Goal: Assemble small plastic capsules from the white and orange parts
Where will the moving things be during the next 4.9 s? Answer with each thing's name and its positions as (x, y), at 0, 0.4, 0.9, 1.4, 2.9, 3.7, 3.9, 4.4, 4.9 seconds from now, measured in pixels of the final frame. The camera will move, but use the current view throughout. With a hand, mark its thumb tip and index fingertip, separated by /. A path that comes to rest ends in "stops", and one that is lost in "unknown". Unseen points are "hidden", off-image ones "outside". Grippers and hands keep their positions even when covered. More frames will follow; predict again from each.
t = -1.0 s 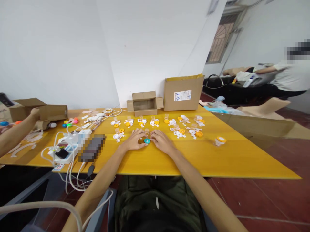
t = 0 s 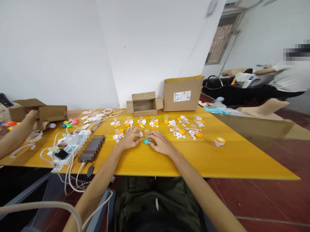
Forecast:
left hand: (140, 140)/(141, 141) (141, 140)/(142, 141) (145, 141)/(145, 142) (145, 139)/(146, 142) (145, 141)/(146, 144) (145, 141)/(147, 143) (145, 141)/(147, 144) (144, 142)/(148, 140) (148, 144)/(148, 141)

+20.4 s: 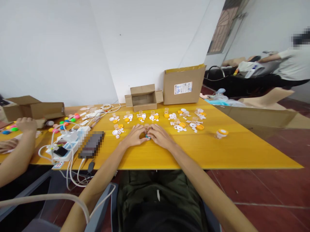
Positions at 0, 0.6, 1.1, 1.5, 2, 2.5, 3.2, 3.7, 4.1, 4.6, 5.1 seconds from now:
round white plastic cap: hidden hidden hidden hidden hidden (140, 129) (143, 129) (146, 131) stops
left hand: (150, 139)/(146, 137) (149, 139)/(146, 137) (148, 138)/(147, 136) (147, 138)/(149, 135) (145, 138)/(150, 135) (138, 131)/(142, 126) (144, 127)/(142, 131) (149, 131)/(145, 134) (150, 132)/(146, 135) stops
right hand: (147, 134)/(146, 137) (147, 135)/(145, 137) (151, 128)/(149, 130) (156, 127)/(152, 128) (153, 129)/(150, 131) (147, 138)/(147, 135) (146, 139)/(146, 135) (146, 139)/(148, 136) stops

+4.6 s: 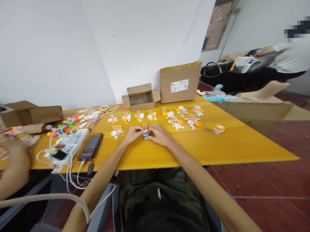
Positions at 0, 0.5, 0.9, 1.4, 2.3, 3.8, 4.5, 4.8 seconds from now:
right hand: (144, 139)/(148, 136) (144, 138)/(148, 135) (145, 138)/(148, 136) (144, 138)/(149, 136) (146, 131)/(149, 132) (150, 131)/(149, 132) stops

